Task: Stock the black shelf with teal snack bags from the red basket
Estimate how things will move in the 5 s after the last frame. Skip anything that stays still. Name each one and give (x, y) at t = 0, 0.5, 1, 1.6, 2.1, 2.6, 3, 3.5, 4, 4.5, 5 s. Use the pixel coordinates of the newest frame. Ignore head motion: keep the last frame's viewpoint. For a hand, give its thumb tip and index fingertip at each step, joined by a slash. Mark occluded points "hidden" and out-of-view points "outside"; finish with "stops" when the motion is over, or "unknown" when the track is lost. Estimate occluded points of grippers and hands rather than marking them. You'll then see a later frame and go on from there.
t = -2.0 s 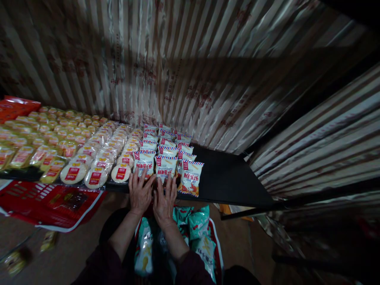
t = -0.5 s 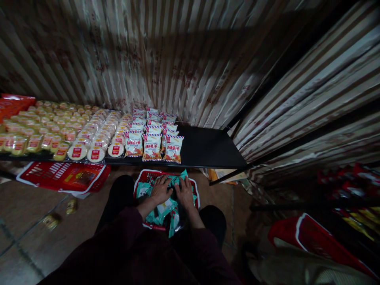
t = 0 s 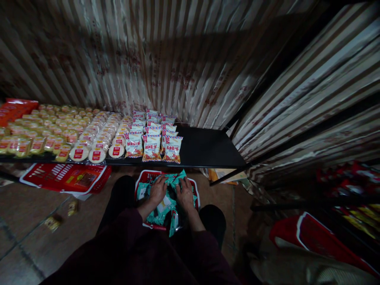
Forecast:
teal snack bag: (167, 182) (163, 178) (159, 175) (169, 176) (172, 178) (178, 178) (186, 173) (190, 172) (186, 171) (181, 175) (181, 176)
left hand: (165, 183)/(168, 178) (155, 176)/(160, 172) (149, 171)/(152, 170) (158, 167)/(160, 168) (166, 166)/(164, 167) (169, 165)/(167, 165) (177, 178)/(179, 173) (186, 182)/(185, 172) (189, 179)/(187, 173) (181, 178)/(181, 172) (180, 178)/(180, 173)
right hand: (178, 185)/(179, 179) (177, 187)/(177, 179) (179, 182)/(178, 177) (181, 180)/(178, 173) (179, 185)/(179, 179) (184, 183)/(182, 179) (189, 179)/(187, 176) (193, 185)/(196, 177) (192, 188)/(190, 177) (190, 183)/(191, 173) (191, 184)/(191, 175)

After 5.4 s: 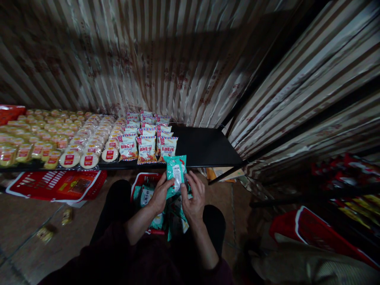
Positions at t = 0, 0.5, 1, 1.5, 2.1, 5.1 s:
teal snack bag: (176, 175) (176, 173) (185, 176) (184, 182) (189, 177) hidden
left hand: (175, 179)/(174, 169) (174, 178)/(174, 169) (179, 180)/(178, 171) (184, 175)/(180, 172) (190, 173)/(186, 169) unknown
right hand: (184, 186)/(185, 175) (182, 185)/(184, 173) (183, 186)/(188, 175) (190, 186)/(188, 180) (195, 176)/(189, 175) unknown

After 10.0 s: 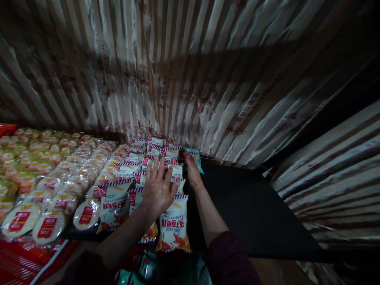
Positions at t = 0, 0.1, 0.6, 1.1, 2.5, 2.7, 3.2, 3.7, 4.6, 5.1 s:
left hand: (178, 183)/(173, 168) (179, 193)/(175, 176) (175, 248)/(179, 225) (171, 238)/(176, 216) (167, 240)/(168, 216) (169, 246)/(171, 222) outside outside outside outside/(124, 283)
right hand: (189, 156)/(186, 151) (191, 159)/(188, 153) (193, 211)/(194, 196) (182, 211)/(192, 195) (181, 218)/(190, 202) (182, 223)/(190, 206) (200, 265)/(203, 239) outside outside outside

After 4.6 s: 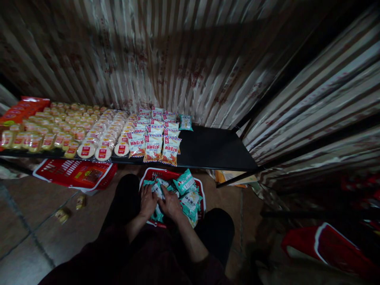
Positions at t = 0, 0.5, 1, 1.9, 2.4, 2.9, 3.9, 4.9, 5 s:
teal snack bag: (157, 190) (160, 191) (171, 186) (184, 182) (185, 170) (194, 164) (193, 169) (200, 161) (200, 161)
left hand: (153, 193)/(152, 185) (157, 189)/(149, 181) (168, 183)/(167, 181) (184, 185)/(179, 178) (185, 174)/(179, 165) (188, 170)/(187, 163) (193, 173)/(191, 169) (195, 161)/(197, 159) (194, 161)/(197, 158)
right hand: (159, 199)/(162, 186) (167, 193)/(171, 181) (178, 186)/(180, 177) (193, 172)/(190, 172) (192, 179)/(190, 171) (200, 178)/(200, 167) (195, 183)/(197, 171) (197, 172)/(203, 163) (196, 171)/(203, 162)

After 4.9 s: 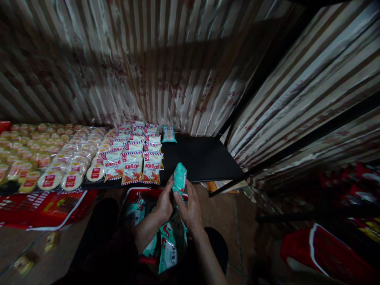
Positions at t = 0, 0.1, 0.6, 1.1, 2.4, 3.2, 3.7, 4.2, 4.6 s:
teal snack bag: (179, 180) (180, 180) (185, 175) (184, 169) (179, 150) (175, 141) (172, 139) stops
left hand: (173, 180)/(177, 176) (173, 180)/(177, 175) (178, 181)/(179, 174) (180, 172)/(174, 166) (175, 152)/(172, 151) (175, 148)/(170, 143) (177, 142)/(170, 141) (175, 144)/(170, 140) (174, 145)/(170, 140)
right hand: (177, 193)/(184, 180) (176, 192)/(185, 178) (182, 184)/(189, 175) (190, 173)/(190, 170) (184, 152)/(183, 152) (180, 145)/(179, 145) (177, 143)/(177, 142) (177, 142)/(178, 142) (177, 132)/(176, 133)

